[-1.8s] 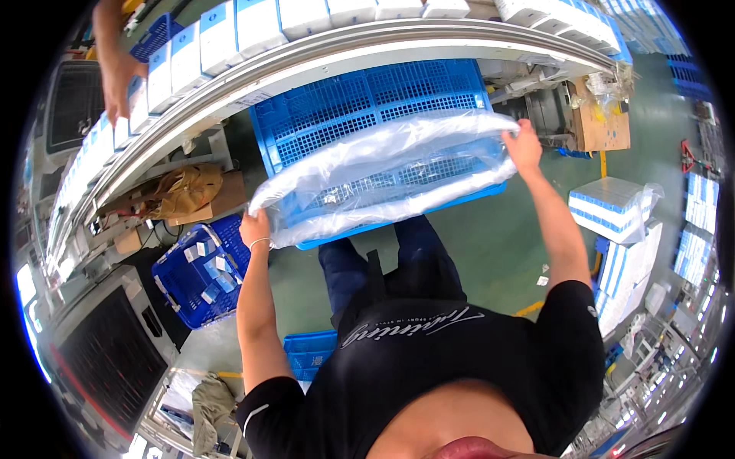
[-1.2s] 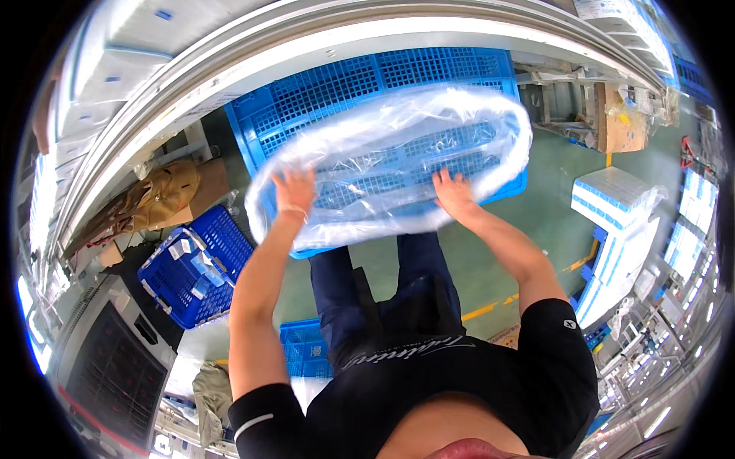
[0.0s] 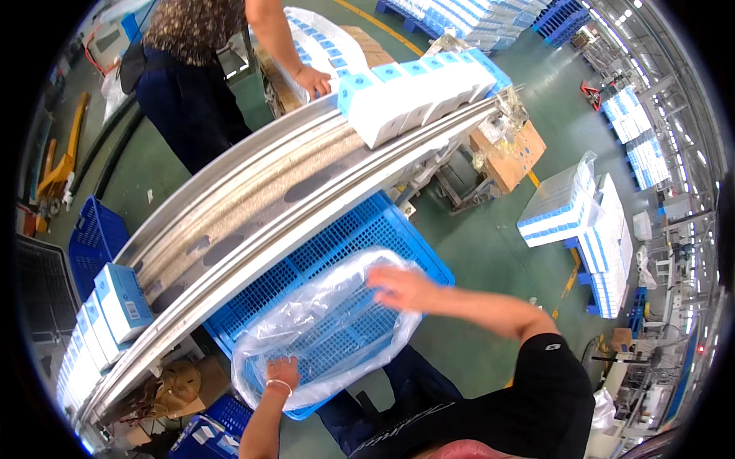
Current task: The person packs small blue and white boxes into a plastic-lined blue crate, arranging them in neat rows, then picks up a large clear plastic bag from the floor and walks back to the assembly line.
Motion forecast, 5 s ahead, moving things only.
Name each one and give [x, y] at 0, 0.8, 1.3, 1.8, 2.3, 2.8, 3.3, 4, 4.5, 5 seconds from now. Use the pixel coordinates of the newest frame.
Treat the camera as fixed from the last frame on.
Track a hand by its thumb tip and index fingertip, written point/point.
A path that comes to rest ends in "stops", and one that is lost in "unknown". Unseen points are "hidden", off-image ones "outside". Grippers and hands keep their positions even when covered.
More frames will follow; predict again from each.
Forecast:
clear plastic bag with rolled rim: [327, 330] [315, 360] [315, 360] [315, 360] [315, 360] [315, 360] [315, 360] [340, 312] [327, 315] [334, 324]
row of blue and white boxes: [419, 92] [382, 106] [214, 213] [232, 196] [253, 180] [302, 241] [345, 342] [344, 340] [334, 347] [335, 350]
left hand: [299, 375]/[291, 362] [403, 155]/[386, 108] [130, 300]/[99, 271] [132, 291]/[109, 291] [164, 259]/[128, 250] [165, 352]/[104, 339] [300, 384]/[270, 378] [428, 314]/[430, 292] [369, 332]/[359, 310] [264, 394]/[263, 399]
right hand: [379, 299]/[371, 284] [438, 73]/[441, 79] [323, 136]/[344, 93] [348, 136]/[367, 105] [357, 131]/[375, 103] [503, 151]/[521, 111] [401, 311]/[407, 286] [430, 288]/[432, 281] [437, 281]/[447, 270] [260, 395]/[249, 373]

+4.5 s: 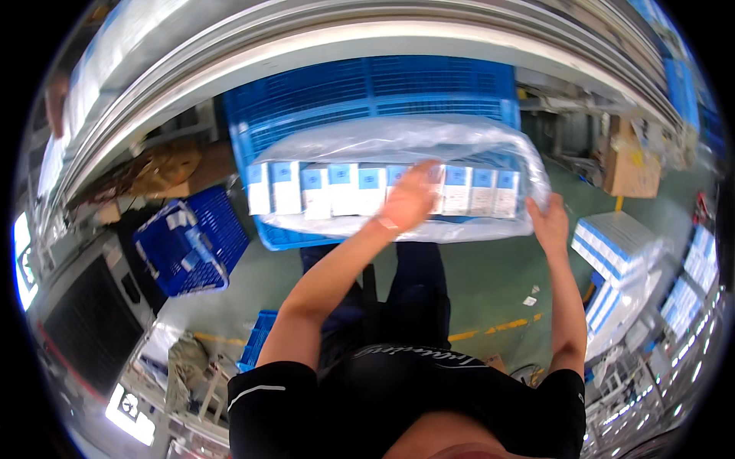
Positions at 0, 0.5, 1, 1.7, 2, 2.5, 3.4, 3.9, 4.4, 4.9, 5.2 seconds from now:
clear plastic bag with rolled rim: [396, 151] [394, 164] [380, 159] [380, 159] [373, 151] [362, 149] stops
row of blue and white boxes: hidden hidden hidden [84, 112] [84, 112] [84, 112] [144, 43] outside outside [343, 179] [373, 156]
left hand: [432, 199]/[439, 169] [274, 201]/[270, 205] [249, 167]/[247, 137] [308, 177]/[302, 155] [306, 131]/[290, 116] [88, 177]/[78, 178] [77, 126]/[74, 132] [119, 84]/[99, 73] [93, 95]/[76, 83] [217, 209]/[181, 181] [287, 181]/[260, 162]
right hand: [532, 202]/[546, 201] [269, 202]/[270, 173] [265, 218]/[265, 188] [416, 160]/[422, 146] [468, 155]/[479, 139] [354, 115]/[352, 93] outside outside outside [505, 175]/[532, 142] [461, 158]/[476, 136]

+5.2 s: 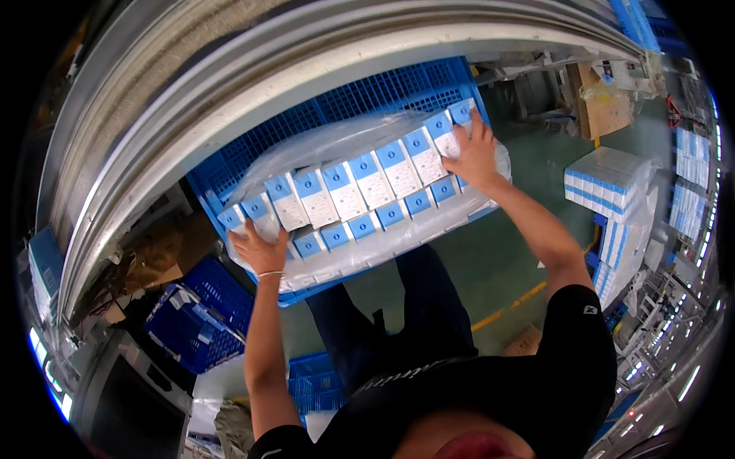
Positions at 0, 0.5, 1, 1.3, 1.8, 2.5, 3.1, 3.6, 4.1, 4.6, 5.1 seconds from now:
clear plastic bag with rolled rim: [373, 207] [388, 198] [380, 200] [394, 183] [376, 189] [345, 205] [355, 215] [357, 219] [357, 235] [315, 236] [315, 236]
row of blue and white boxes: [385, 223] [385, 223] [385, 223] [385, 223] [385, 223] [385, 223] [378, 222] [358, 213] [357, 224] [311, 216] [311, 216]
row of blue and white boxes: [358, 184] [383, 174] [377, 173] [362, 184] [335, 190] [342, 195] [359, 195] [344, 186] [336, 202] hidden hidden
large clear plastic bag: hidden hidden hidden hidden hidden hidden hidden [363, 435] [363, 435] [366, 438] [368, 453]
left hand: [279, 233]/[246, 221] [326, 166]/[309, 142] [478, 145]/[464, 116] [473, 146]/[459, 120] [219, 209]/[226, 224] [242, 304]/[236, 293] [242, 327]/[231, 332] [256, 302]/[235, 309] [404, 400]/[388, 404] [405, 444]/[399, 453] outside
right hand: [449, 158]/[457, 130] [478, 114]/[478, 114] [470, 134]/[474, 137] [478, 96]/[489, 101] [252, 211]/[237, 183] [369, 200]/[366, 190] [509, 167]/[512, 156] [530, 148]/[530, 135] [420, 250]/[404, 239] [367, 411]/[369, 405] [362, 455]/[353, 451]

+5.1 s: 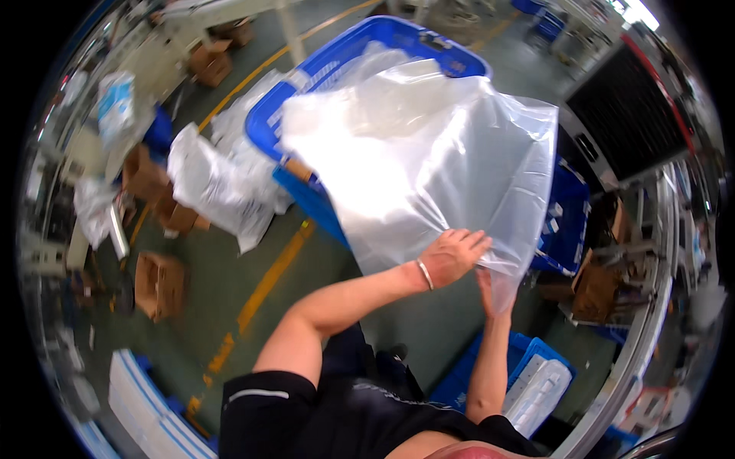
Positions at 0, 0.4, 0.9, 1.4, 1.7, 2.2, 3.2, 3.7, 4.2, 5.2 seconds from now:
large clear plastic bag: [431, 172] [426, 245] [407, 338] [384, 387] [363, 397] [322, 345] [314, 353] [436, 446] [404, 445] [338, 368]
left hand: [473, 259]/[487, 238] [473, 366]/[488, 342] [426, 449]/[434, 426] [324, 341]/[325, 346] [275, 294]/[275, 302] [327, 368]/[339, 341] [280, 300]/[283, 294] [306, 401]/[325, 394] [299, 347]/[310, 338] [297, 214]/[310, 213]
right hand: [507, 265]/[509, 255] [531, 332]/[507, 320] [483, 438]/[486, 430] [450, 434]/[453, 432] outside [398, 397]/[399, 393] [412, 429]/[415, 425] outside outside outside

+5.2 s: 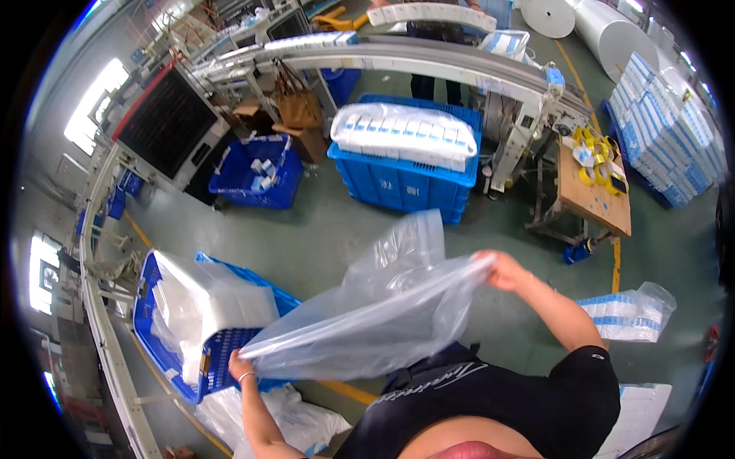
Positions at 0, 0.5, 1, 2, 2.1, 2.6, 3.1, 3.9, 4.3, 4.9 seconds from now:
large clear plastic bag: [373, 312] [468, 279] [453, 279] [443, 285] [433, 283] [518, 285] [472, 293] [434, 300] [490, 270] [469, 275]
left hand: [253, 353]/[252, 345] [321, 325]/[335, 334] [301, 258]/[294, 246] [263, 241]/[261, 239] [262, 241]/[261, 240] [326, 277]/[323, 263] [313, 281]/[325, 277] [284, 297]/[293, 293] [324, 336]/[333, 302] [313, 293]/[333, 302]
right hand: [495, 266]/[490, 266] [597, 219]/[600, 213] [508, 335]/[500, 336] [552, 340]/[546, 326] [551, 335]/[546, 315] [618, 279]/[622, 271] [599, 270]/[605, 271] [550, 304]/[557, 306] [623, 251]/[628, 252] [602, 248]/[606, 244]

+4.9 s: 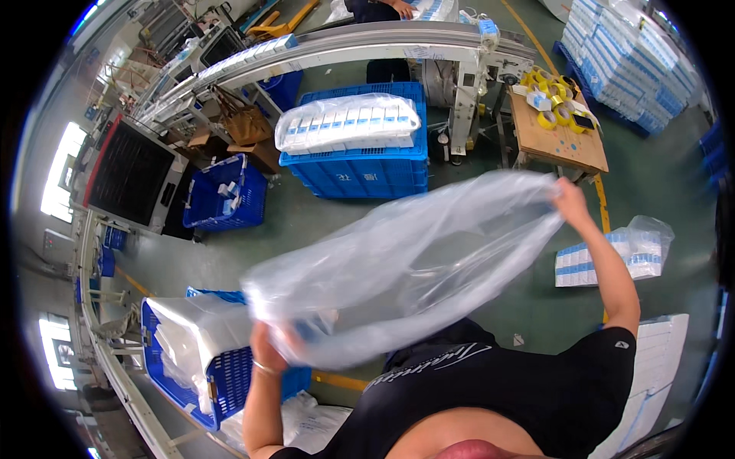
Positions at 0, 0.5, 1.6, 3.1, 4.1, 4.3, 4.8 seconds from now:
large clear plastic bag: [402, 264] [374, 278] [384, 287] [376, 247] [269, 323] [242, 306] [212, 290]
left hand: [258, 319]/[279, 323] [208, 331]/[199, 328] [227, 330]/[233, 323] [237, 340]/[214, 323] [175, 400]/[171, 398] [179, 375]/[181, 367] [165, 377]/[185, 385]
right hand: [552, 195]/[557, 190] [512, 255]/[499, 248] [526, 257]/[521, 247] [515, 160]/[509, 154] [377, 262]/[374, 265] [336, 180]/[336, 180] [235, 130]/[236, 126]

